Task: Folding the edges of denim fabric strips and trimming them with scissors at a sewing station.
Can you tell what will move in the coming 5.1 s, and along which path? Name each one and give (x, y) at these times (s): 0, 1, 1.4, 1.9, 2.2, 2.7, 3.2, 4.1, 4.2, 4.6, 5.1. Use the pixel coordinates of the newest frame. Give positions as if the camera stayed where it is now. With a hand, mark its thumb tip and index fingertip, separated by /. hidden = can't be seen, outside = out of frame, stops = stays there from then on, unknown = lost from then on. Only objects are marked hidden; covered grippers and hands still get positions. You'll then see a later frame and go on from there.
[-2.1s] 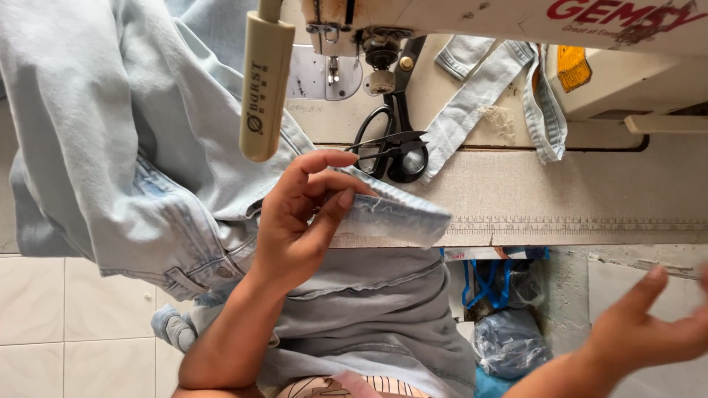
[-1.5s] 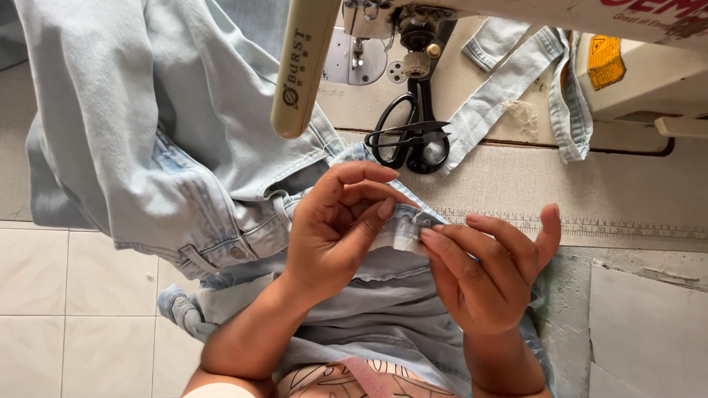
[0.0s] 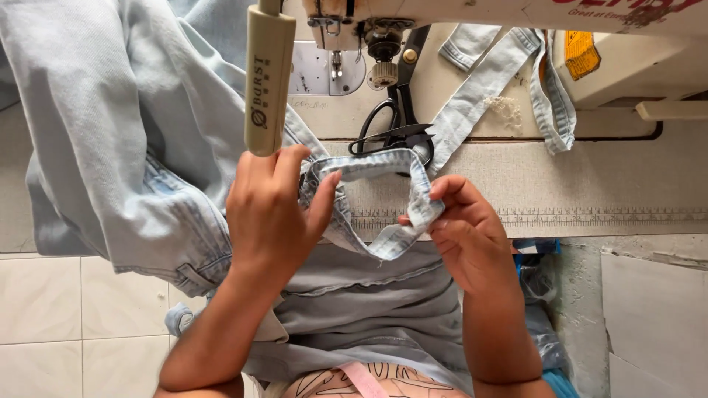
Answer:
light blue denim hem loop: (374, 199) (484, 162) (513, 164) (489, 167) (505, 146) (496, 124) (486, 127) stops
light blue denim hem loop: (552, 99) (552, 99) (552, 99) (552, 99) (552, 99) (552, 99) (552, 99) (502, 228) (456, 228) (377, 244) (384, 221)
flat denim scrap strips: (480, 88) (480, 88) (480, 88) (484, 73) hidden hidden hidden hidden hidden hidden hidden
small black thread snips: (392, 139) (392, 139) (392, 139) (392, 139) (392, 139) (392, 139) (412, 133) (431, 292) (375, 292) (285, 214) (336, 167)
left hand: (330, 174)/(311, 159) (417, 177)/(388, 184) (468, 207)/(459, 212) (439, 191)/(439, 186) (421, 170)/(458, 143) (403, 145)/(458, 85) (391, 151)/(388, 131) (481, 286)/(446, 225) (464, 262)/(433, 207) (366, 208)/(355, 229) (364, 167)/(368, 152)
right hand: (437, 223)/(435, 198) (591, 145)/(586, 151) (554, 104)/(557, 85) (515, 79)/(531, 66) unknown

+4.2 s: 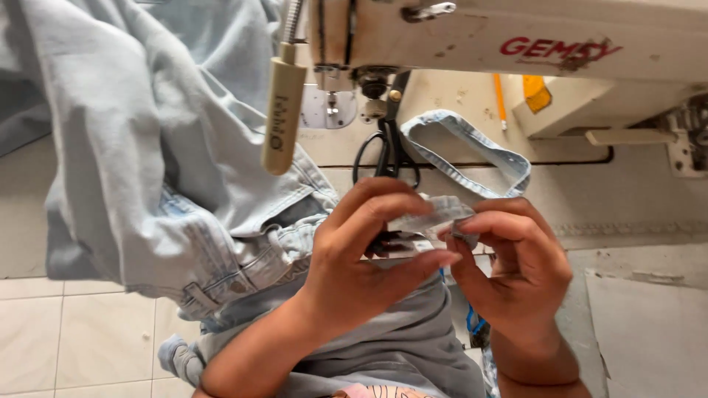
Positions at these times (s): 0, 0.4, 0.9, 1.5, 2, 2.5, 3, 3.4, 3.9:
light blue denim hem loop: (442, 221) (381, 250) (382, 238) (383, 223) (382, 216) stops
small black thread snips: (387, 243) (311, 212) (342, 184) (346, 212) (370, 203) (376, 200) stops
left hand: (452, 255)/(423, 211) (367, 218)/(357, 238) (361, 189)/(364, 176) (363, 230)/(369, 198) (378, 221)/(373, 204) (386, 215)/(383, 206) stops
right hand: (450, 241)/(470, 225) (412, 230)/(401, 212) (415, 224)/(408, 215) (400, 216)/(395, 204) (400, 213)/(393, 203) (402, 221)/(397, 214) (409, 221)/(402, 213) (402, 222)/(400, 211) (403, 226)/(403, 217)

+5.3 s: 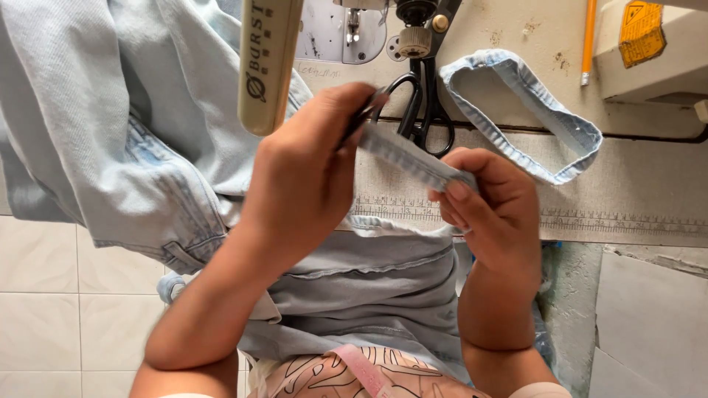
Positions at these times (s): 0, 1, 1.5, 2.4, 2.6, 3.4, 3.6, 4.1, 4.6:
light blue denim hem loop: (407, 182) (396, 163) (393, 155) (396, 154) (393, 156) (393, 163) (395, 163) (391, 161) (391, 158)
small black thread snips: (361, 117) (404, 186) (415, 178) (395, 184) (404, 192) (408, 188) stops
left hand: (345, 128)/(378, 100) (409, 189)/(402, 170) (419, 183)/(414, 168) (418, 184)/(417, 159) (406, 180)/(415, 167) (414, 195)/(405, 175) (413, 194)/(405, 176) (412, 180)/(394, 196) (409, 178)/(416, 170)
right hand: (453, 183)/(441, 171) (428, 180)/(425, 167) (433, 183)/(427, 176) (428, 188)/(422, 178) (425, 191)/(420, 177) (432, 181)/(430, 176) (430, 180)/(431, 176) (429, 186)/(428, 184) (429, 186)/(427, 182)

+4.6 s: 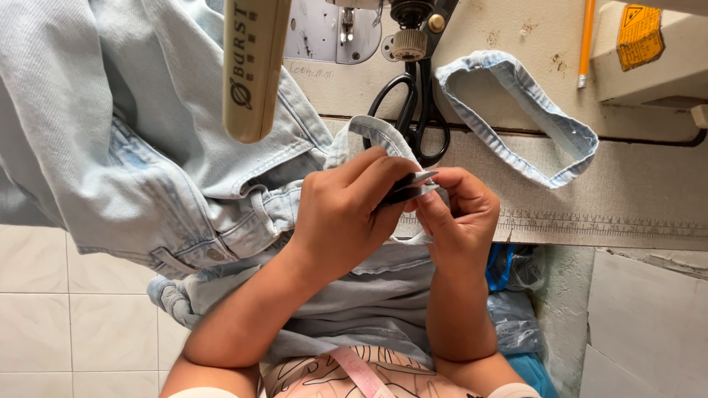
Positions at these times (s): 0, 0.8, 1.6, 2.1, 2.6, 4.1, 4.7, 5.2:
light blue denim hem loop: (385, 160) (384, 167) (391, 174) (393, 169) (392, 184) (417, 178) (415, 175) (417, 171)
small black thread snips: (405, 188) (402, 196) (385, 178) (384, 189) (320, 139) (391, 186) (405, 198) (409, 186)
left hand: (403, 182)/(410, 174) (405, 203)/(399, 181) (398, 175)/(389, 188) (382, 178)/(396, 164) (356, 143)/(322, 139) (403, 197)/(391, 161) (414, 208)/(410, 168) (416, 194)/(411, 165)
right hand: (424, 189)/(421, 184) (426, 185)/(422, 177) (411, 195)/(411, 187) (421, 191)/(415, 185) (428, 190)/(419, 177) (434, 193)/(445, 194) (431, 192)/(444, 197) (424, 194)/(446, 200)

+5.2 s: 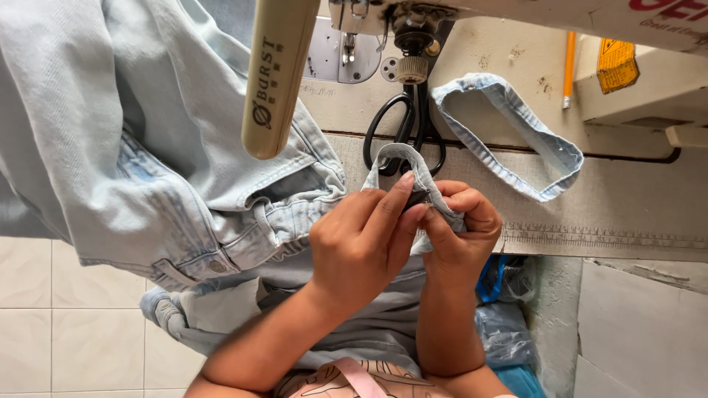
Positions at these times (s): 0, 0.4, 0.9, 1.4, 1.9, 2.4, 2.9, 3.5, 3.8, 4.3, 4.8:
light blue denim hem loop: (416, 186) (421, 190) (421, 197) (402, 204) (406, 201) (429, 206) (397, 197) (406, 184) (401, 182) (398, 192) (394, 202)
small black thread snips: (409, 200) (388, 207) (395, 185) (337, 163) (322, 190) (395, 228) (341, 140) (397, 198) (393, 194) (359, 183) (380, 175)
left hand: (417, 208)/(411, 181) (420, 211)/(403, 182) (386, 183)/(400, 174) (321, 178)/(325, 147) (312, 191)/(325, 190) (413, 219)/(396, 168) (370, 152)/(342, 104) (401, 205)/(396, 170) (396, 197)/(392, 168) (386, 182)/(388, 152) (369, 169)/(375, 162)
right hand: (422, 207)/(443, 214) (434, 204)/(449, 214) (436, 202)/(452, 210) (431, 198)/(445, 201) (423, 172)/(430, 149) (447, 182)/(450, 173) (431, 188)/(423, 177) (417, 190)/(421, 181) (405, 190)/(412, 186) (405, 197)/(402, 185) (409, 191)/(400, 186)

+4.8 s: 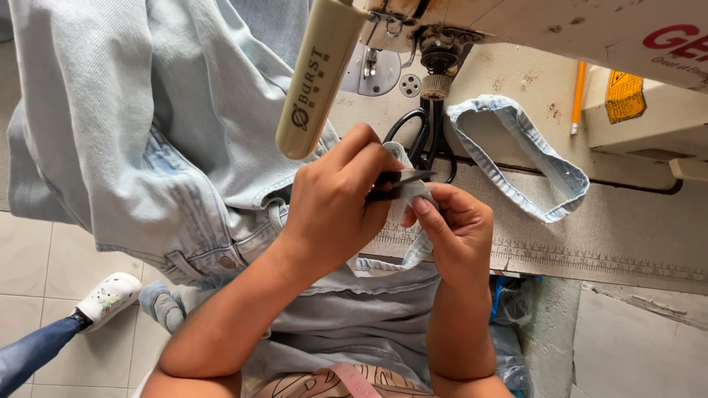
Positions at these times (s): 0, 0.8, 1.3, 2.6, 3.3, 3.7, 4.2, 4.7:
light blue denim hem loop: (404, 212) (392, 229) (397, 235) (417, 199) (418, 205) (414, 211) (414, 211) (421, 200)
small black thread snips: (395, 185) (381, 178) (403, 200) (415, 208) (399, 195) (403, 193) (395, 168) (412, 206)
left hand: (385, 178)/(391, 171) (384, 182)/(385, 167) (385, 183)/(404, 179) (417, 213)/(413, 193) (421, 207)/(414, 176) (415, 184)/(416, 179) (416, 177)/(399, 145) (421, 208)/(422, 187)
right hand: (419, 202)/(411, 197) (425, 205)/(416, 194) (428, 209)/(421, 191) (434, 199)/(434, 191) stops

